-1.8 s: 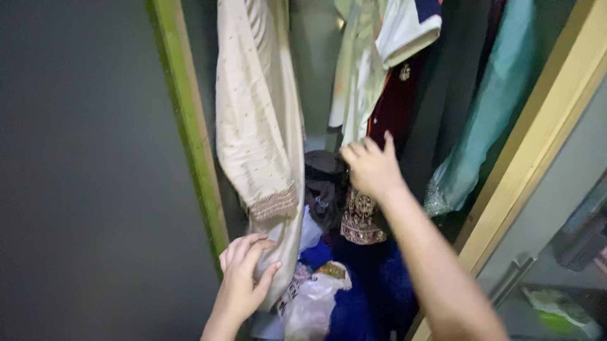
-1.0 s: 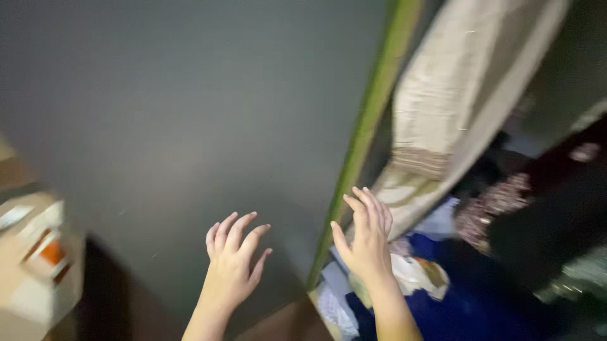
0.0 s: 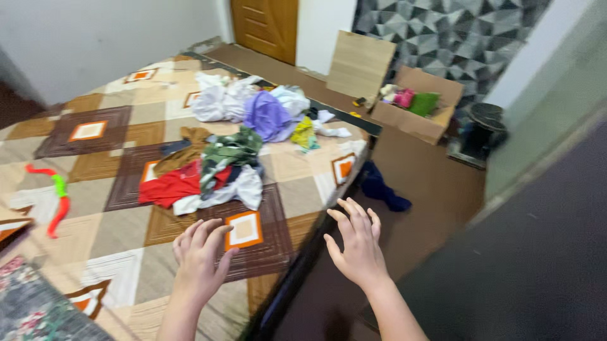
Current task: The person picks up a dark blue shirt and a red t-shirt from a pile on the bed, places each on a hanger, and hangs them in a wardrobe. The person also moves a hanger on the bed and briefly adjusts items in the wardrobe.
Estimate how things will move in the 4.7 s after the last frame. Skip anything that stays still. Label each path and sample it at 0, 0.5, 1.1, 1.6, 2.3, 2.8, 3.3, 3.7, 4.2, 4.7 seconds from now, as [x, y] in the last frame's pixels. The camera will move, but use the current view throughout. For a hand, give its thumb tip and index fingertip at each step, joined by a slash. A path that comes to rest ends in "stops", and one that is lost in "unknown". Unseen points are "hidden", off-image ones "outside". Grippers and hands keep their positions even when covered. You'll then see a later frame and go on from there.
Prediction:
teal plastic hanger: hidden outside outside outside outside outside outside outside [6, 339] outside
left hand: [235, 250]/[228, 228] [149, 285]/[138, 262] outside outside outside outside outside outside outside outside
right hand: [327, 237]/[332, 212] [229, 231]/[223, 206] [143, 235]/[124, 217] [133, 247]/[103, 235] [107, 266]/[72, 250] [86, 273]/[52, 256] [80, 275]/[48, 257] [106, 266]/[73, 247] [128, 254]/[96, 235] [129, 255]/[97, 235]

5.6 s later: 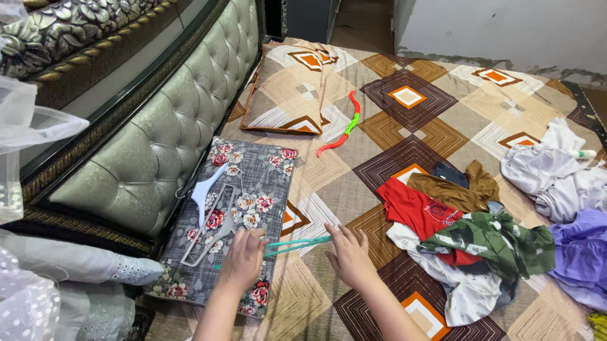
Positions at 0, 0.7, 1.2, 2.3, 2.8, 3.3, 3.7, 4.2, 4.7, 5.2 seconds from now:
teal plastic hanger: [280, 248] [297, 235] [326, 227] [369, 271] [355, 269] [355, 263] stops
dark blue shirt: [450, 174] [450, 174] [450, 174] [450, 174] [450, 174] [450, 174] [450, 174] [450, 174] [466, 244] [482, 235]
left hand: [266, 243]/[261, 232] [281, 243]/[270, 217] [281, 244]/[267, 218] [311, 260]/[316, 252] [305, 262]/[308, 253] [305, 256]/[296, 231] [311, 251]/[301, 227] [319, 245]/[310, 222] [324, 244]/[312, 223] [346, 243]/[337, 221]
right hand: [328, 254]/[328, 224] [355, 253]/[347, 230] [385, 251]/[400, 234] [430, 290]/[444, 275] [409, 279]/[418, 264] [427, 276]/[442, 259] [446, 269]/[451, 254] [443, 263]/[445, 248] [479, 244]/[490, 233] [538, 222]/[572, 219]

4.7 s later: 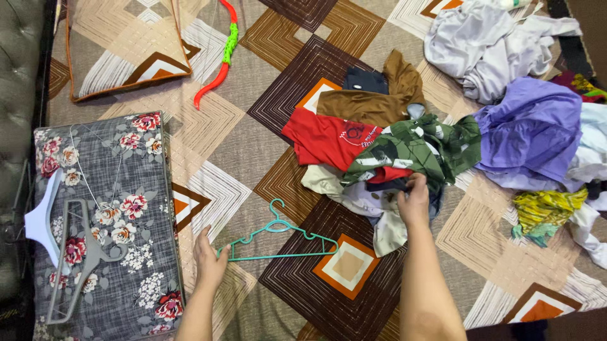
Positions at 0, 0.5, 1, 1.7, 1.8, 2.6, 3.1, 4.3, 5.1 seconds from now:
dark blue shirt: [394, 184] [401, 181] [406, 227] [278, 272] [276, 268] [216, 294] [211, 281] [226, 264] [232, 278]
left hand: [229, 246]/[206, 226] [244, 251]/[224, 228] [259, 294]/[247, 262] outside outside outside outside outside outside
right hand: [402, 192]/[412, 177] [456, 181]/[494, 176] [507, 294]/[598, 282] outside outside outside/[234, 338] outside/[203, 315] outside/[282, 332] outside

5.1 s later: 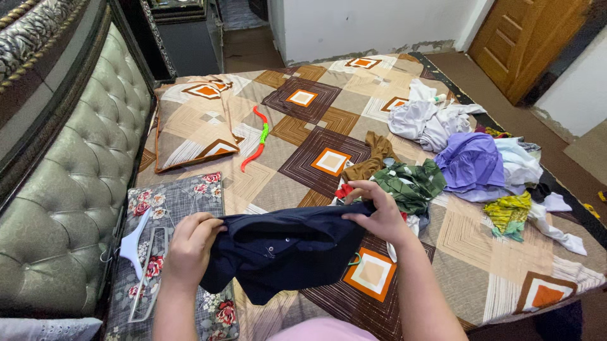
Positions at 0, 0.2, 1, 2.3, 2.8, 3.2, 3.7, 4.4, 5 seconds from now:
dark blue shirt: [283, 250] [282, 246] [291, 250] [295, 239] [303, 259] [293, 269] [300, 269] [291, 244] [292, 254]
left hand: [221, 230]/[218, 222] [221, 230]/[219, 224] [230, 228]/[227, 224] [211, 234]/[220, 219] [223, 271]/[221, 257] [201, 255]/[203, 243] [233, 242]/[230, 238] [244, 225]/[234, 208] [277, 295]/[277, 283]
right hand: [346, 217]/[349, 184] [351, 211]/[355, 183] [355, 215]/[359, 185] [401, 196]/[413, 189] [411, 217]/[423, 202] [402, 224]/[409, 202] [360, 219]/[366, 207] [336, 195]/[341, 179] [344, 247]/[345, 228]

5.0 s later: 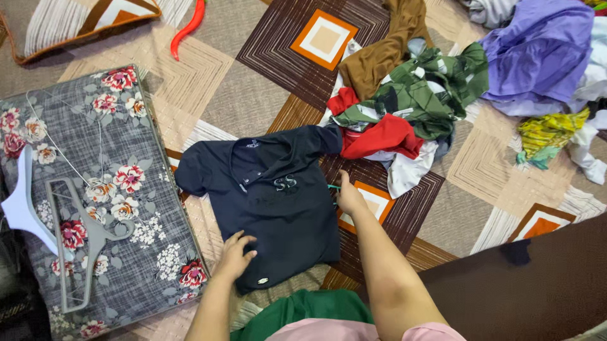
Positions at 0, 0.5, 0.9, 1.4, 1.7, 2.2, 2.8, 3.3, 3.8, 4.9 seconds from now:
teal plastic hanger: [333, 189] [338, 201] [342, 212] [371, 227] [394, 228] [349, 248] [352, 257] [380, 221] [379, 217] [354, 238]
left hand: [255, 253]/[254, 238] [255, 251]/[253, 237] [256, 277]/[257, 258] [259, 295]/[261, 277] [260, 306]/[266, 294] [255, 293]/[260, 287] [259, 289]/[257, 276] [301, 292]/[309, 285] [323, 271]/[325, 254] [279, 264]/[285, 262]
right hand: [337, 194]/[341, 169] [341, 208]/[346, 181] [353, 217]/[360, 190] [412, 253]/[431, 232] [444, 269]/[474, 261] [414, 279]/[429, 256] [413, 285]/[429, 262] [434, 271]/[457, 259] [439, 264]/[461, 251] [419, 267]/[435, 246]

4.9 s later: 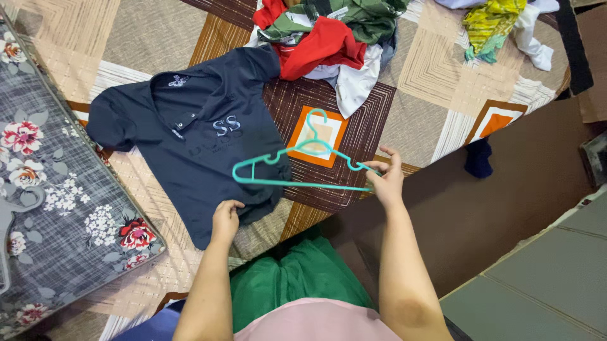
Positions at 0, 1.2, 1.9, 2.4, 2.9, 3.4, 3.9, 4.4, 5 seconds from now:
teal plastic hanger: [308, 167] [266, 205] [265, 201] [265, 195] [245, 157] [210, 173] [174, 190] [189, 186] [180, 196]
dark blue shirt: [204, 147] [203, 151] [199, 154] [194, 152] [189, 166] [158, 193] [142, 212] [151, 217] [145, 247]
left hand: [234, 206]/[241, 204] [242, 215]/[235, 187] [238, 223]/[238, 190] [256, 223]/[262, 187] [269, 235]/[263, 184] [241, 239]/[222, 193] [5, 264]/outside [21, 251]/[18, 252] [126, 231]/[118, 232]
right hand: [370, 174]/[382, 149] [310, 218]/[310, 200] [303, 214]/[308, 200] [288, 208]/[295, 195] [287, 187]/[296, 173] [276, 185]/[282, 170] [274, 181]/[284, 161] [287, 180]/[296, 157] [277, 187]/[284, 157]

